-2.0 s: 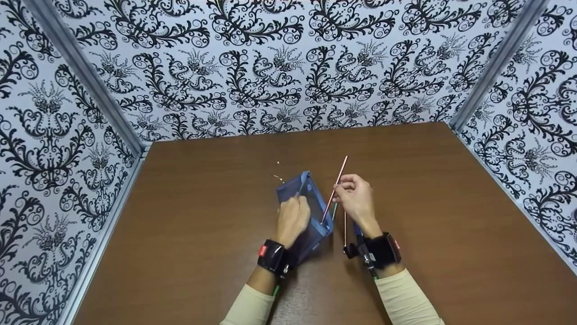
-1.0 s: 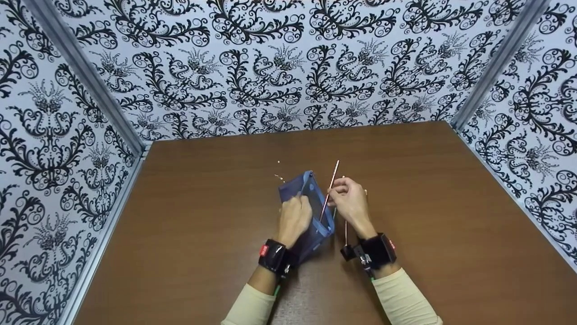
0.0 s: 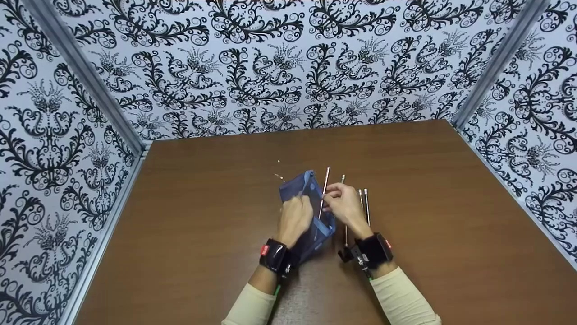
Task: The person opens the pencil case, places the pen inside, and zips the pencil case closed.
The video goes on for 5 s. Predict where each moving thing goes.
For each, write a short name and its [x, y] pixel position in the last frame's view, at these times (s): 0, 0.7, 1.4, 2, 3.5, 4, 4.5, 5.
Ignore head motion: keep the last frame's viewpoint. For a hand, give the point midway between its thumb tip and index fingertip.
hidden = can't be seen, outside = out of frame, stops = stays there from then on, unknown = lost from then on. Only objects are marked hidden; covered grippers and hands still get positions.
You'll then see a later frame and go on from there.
red striped pencil: [323, 199] [320, 202] [319, 208] [333, 210] [330, 209] [322, 208] hidden hidden
right hand: [326, 196] [322, 200] [323, 202] [348, 196] [342, 191] [330, 194] [324, 193] [332, 190]

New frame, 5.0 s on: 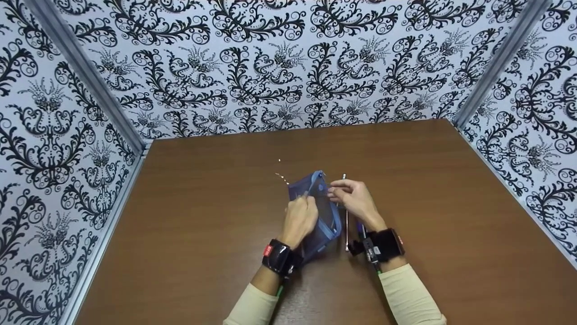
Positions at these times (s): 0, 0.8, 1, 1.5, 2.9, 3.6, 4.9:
right hand: [333, 190] [351, 187] [356, 188] [365, 190] [370, 207] [369, 210] [376, 205]

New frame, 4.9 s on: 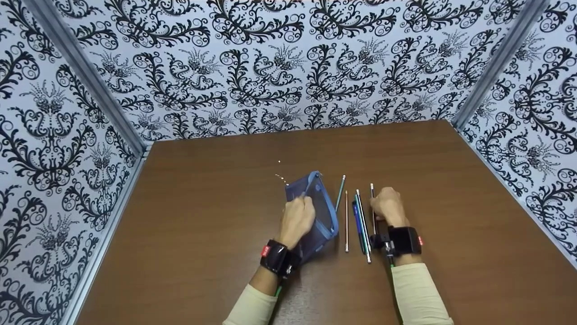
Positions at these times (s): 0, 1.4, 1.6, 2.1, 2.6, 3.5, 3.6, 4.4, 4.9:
black striped pencil: [373, 214] [370, 202] [369, 200] [368, 199] [368, 195] [368, 191] stops
right hand: [376, 206] [374, 191] [373, 190] [374, 188] [374, 185] [374, 181] stops

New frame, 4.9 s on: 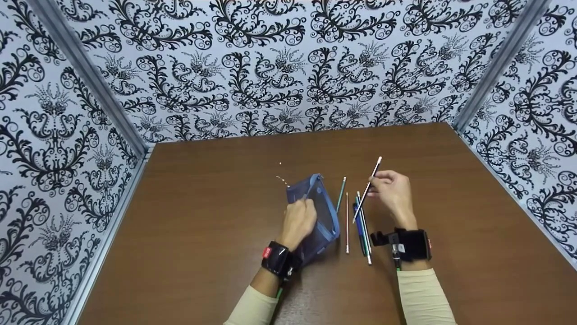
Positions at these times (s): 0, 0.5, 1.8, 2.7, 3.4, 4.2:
black striped pencil: [367, 190] [366, 189] [360, 189] [354, 191] [350, 193] [345, 195]
right hand: [374, 180] [373, 180] [367, 181] [361, 182] [357, 184] [351, 186]

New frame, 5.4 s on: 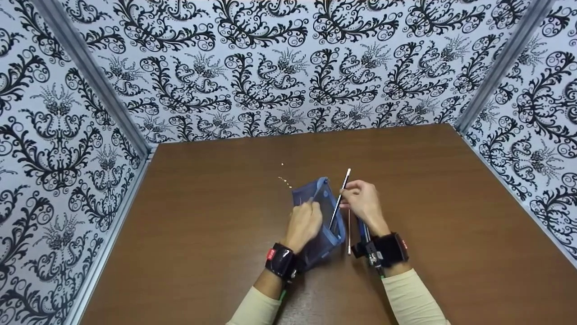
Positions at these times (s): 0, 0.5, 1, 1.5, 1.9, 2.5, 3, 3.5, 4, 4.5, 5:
black striped pencil: [339, 200] [334, 204] [330, 207] [328, 208] [326, 209] hidden hidden hidden hidden hidden hidden
right hand: [344, 192] [339, 196] [335, 198] [332, 201] [330, 204] stops

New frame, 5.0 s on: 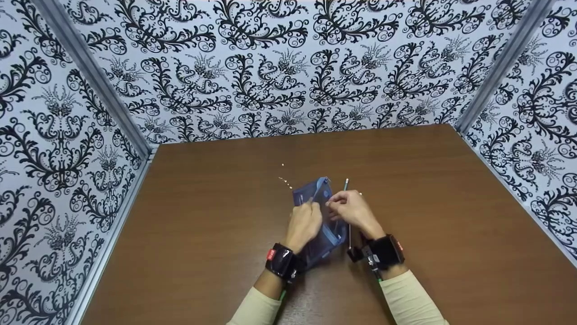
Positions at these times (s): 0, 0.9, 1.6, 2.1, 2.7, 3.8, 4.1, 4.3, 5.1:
right hand: [330, 208] [336, 206] [343, 202] [348, 203] [355, 204] [366, 208] [369, 211] stops

